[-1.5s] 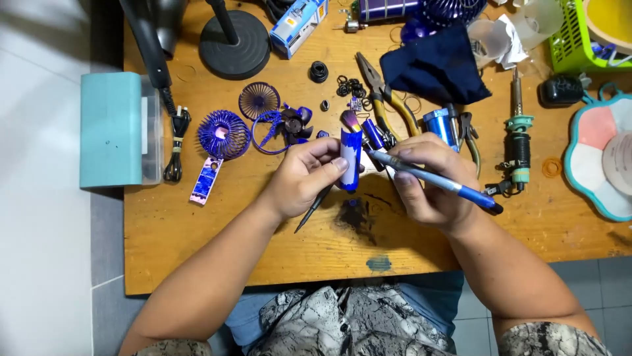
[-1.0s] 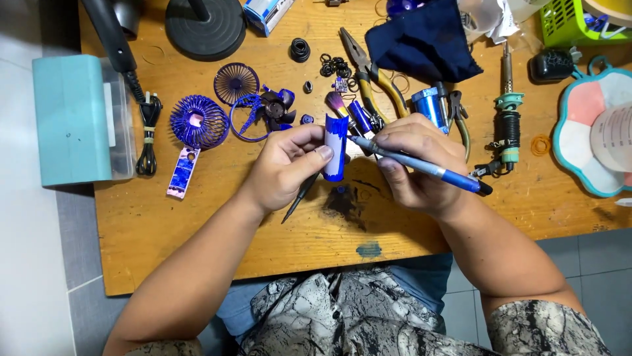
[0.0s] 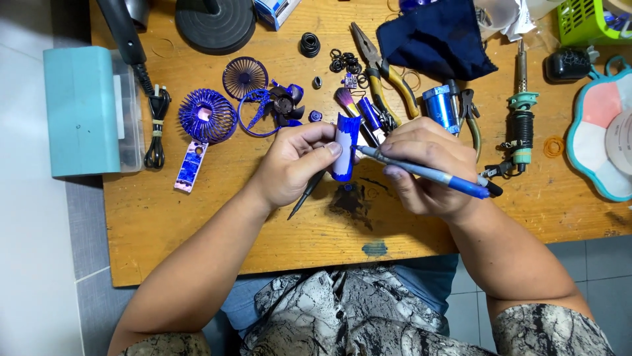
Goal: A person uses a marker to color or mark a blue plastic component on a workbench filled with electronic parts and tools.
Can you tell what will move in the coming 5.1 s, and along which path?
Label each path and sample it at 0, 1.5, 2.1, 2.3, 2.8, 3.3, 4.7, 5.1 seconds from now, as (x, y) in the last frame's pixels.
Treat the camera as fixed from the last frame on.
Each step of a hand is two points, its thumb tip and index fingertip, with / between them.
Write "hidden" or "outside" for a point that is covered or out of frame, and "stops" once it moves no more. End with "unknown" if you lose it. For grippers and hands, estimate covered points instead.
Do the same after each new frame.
grey and blue marker: (423, 171) (424, 170) (424, 173) (423, 173) (421, 179) (416, 185) (412, 192) (419, 184)
right hand: (387, 166)/(380, 157) (387, 167)/(380, 154) (386, 171)/(380, 161) (385, 172)/(380, 159) (385, 176)/(380, 168) (380, 185)/(373, 175) (377, 194)/(372, 181) (382, 187)/(375, 171)

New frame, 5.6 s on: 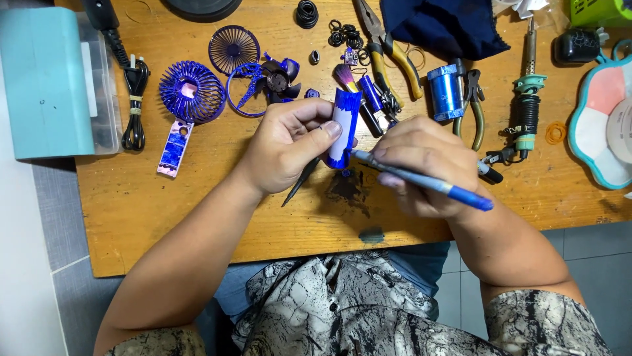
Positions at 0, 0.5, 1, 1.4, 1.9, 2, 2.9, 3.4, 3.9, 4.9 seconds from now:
left hand: (341, 124)/(353, 127) (339, 123)/(349, 124) (338, 123)/(348, 116) (339, 119)/(348, 115) (341, 127)/(351, 122) (339, 128)/(351, 120) (342, 132)/(352, 128) (337, 125)/(346, 123) (341, 131)/(352, 129) (341, 133)/(352, 132)

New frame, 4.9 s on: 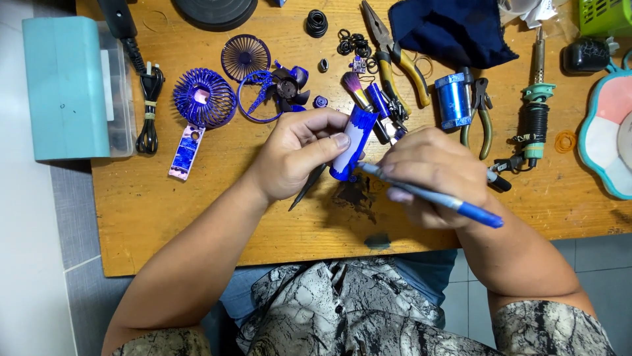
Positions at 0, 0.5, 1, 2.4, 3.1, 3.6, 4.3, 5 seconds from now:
blue and white plastic handle casing: (354, 143) (353, 144) (353, 145) (339, 125) (343, 121) (348, 112) stops
grey and blue marker: (431, 195) (444, 180) (436, 184) (481, 163) (462, 120) (489, 146) (461, 141) (436, 168)
left hand: (348, 139)/(360, 138) (347, 136)/(360, 136) (348, 139)/(363, 137) (330, 121)/(337, 131) (334, 113)/(343, 115) (341, 114)/(349, 112) (335, 100)/(353, 99) (332, 103)/(349, 102)
right hand: (389, 192)/(387, 179) (405, 177)/(398, 157) (397, 183)/(394, 163) (438, 155)/(425, 138) (439, 114)/(425, 105) (462, 138)/(445, 119) (422, 140)/(416, 122) (394, 165)/(386, 149)

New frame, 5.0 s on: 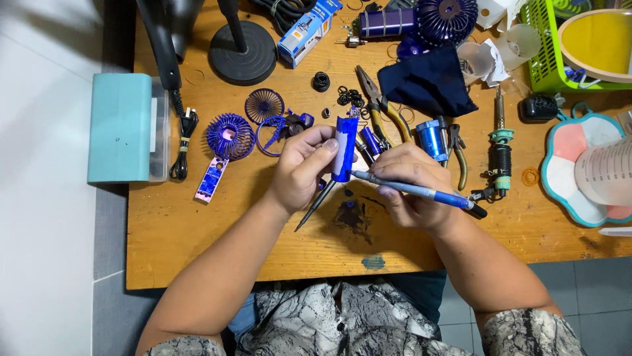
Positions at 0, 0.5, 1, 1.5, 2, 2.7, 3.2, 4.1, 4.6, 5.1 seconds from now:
blue and white plastic handle casing: (345, 150) (349, 153) (353, 158) (356, 164) (354, 162) (355, 160) (353, 160) (351, 158) stops
grey and blue marker: (411, 189) (419, 182) (427, 174) (430, 177) (427, 178) (430, 178) (427, 181) (421, 181) (418, 185) (416, 189)
left hand: (333, 141)/(346, 141) (342, 145)/(354, 146) (351, 151)/(359, 153) (353, 158)/(361, 159) (352, 156)/(361, 159) (353, 156)/(360, 159) (352, 155)/(360, 156) (350, 153)/(358, 156) (348, 149)/(357, 152) (346, 148)/(354, 151)
right hand: (379, 187)/(374, 176) (393, 177)/(386, 164) (397, 170)/(391, 156) (399, 172)/(392, 160) (396, 175)/(389, 161) (398, 174)/(392, 160) (397, 176)/(392, 164) (391, 179)/(384, 167) (388, 183)/(379, 174) (386, 188)/(378, 180)

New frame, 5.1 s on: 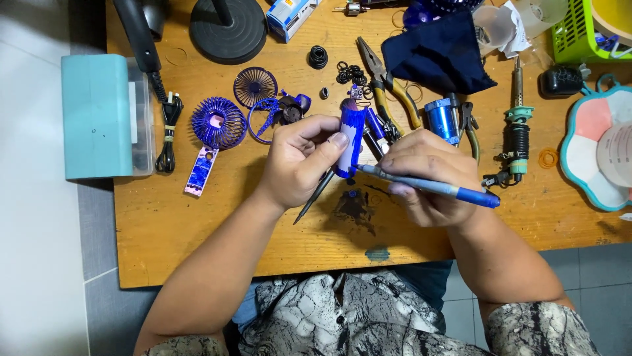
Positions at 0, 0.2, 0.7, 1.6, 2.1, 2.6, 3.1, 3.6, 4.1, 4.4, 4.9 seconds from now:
right hand: (393, 184)/(384, 174) (392, 185)/(381, 173) (388, 184)/(382, 172) (400, 179)/(389, 161) (398, 174)/(390, 156) (398, 176)/(387, 160) (399, 180)/(390, 165) (394, 186)/(384, 172) (395, 182)/(385, 166) (402, 174)/(394, 156) (402, 176)/(395, 160)

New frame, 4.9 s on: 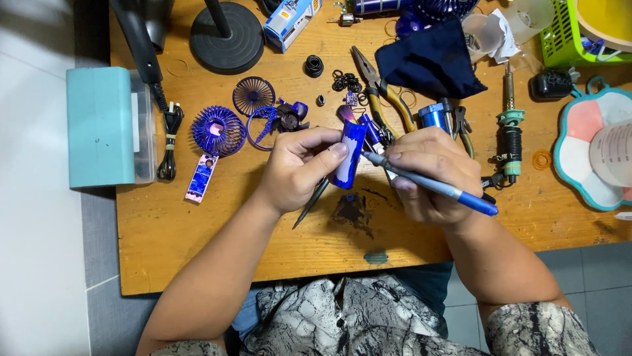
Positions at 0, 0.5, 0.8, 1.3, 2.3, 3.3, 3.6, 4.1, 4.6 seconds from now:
grey and blue marker: (430, 183) (429, 184) (422, 190) (430, 183) (433, 181) (435, 182) (436, 181) (444, 180) (442, 180)
left hand: (349, 148)/(357, 148) (349, 148)/(359, 148) (349, 149)/(357, 149) (351, 152)/(358, 153) (349, 148)/(357, 148) (351, 148)/(356, 156) (342, 142)/(350, 143) (340, 158)/(351, 139) (343, 150)/(359, 122)
right hand: (395, 177)/(388, 162) (394, 182)/(386, 167) (388, 189)/(379, 175) (399, 177)/(391, 158) (400, 176)/(393, 157) (402, 177)/(394, 160) (403, 177)/(395, 159) (411, 178)/(400, 157) (409, 176)/(400, 158)

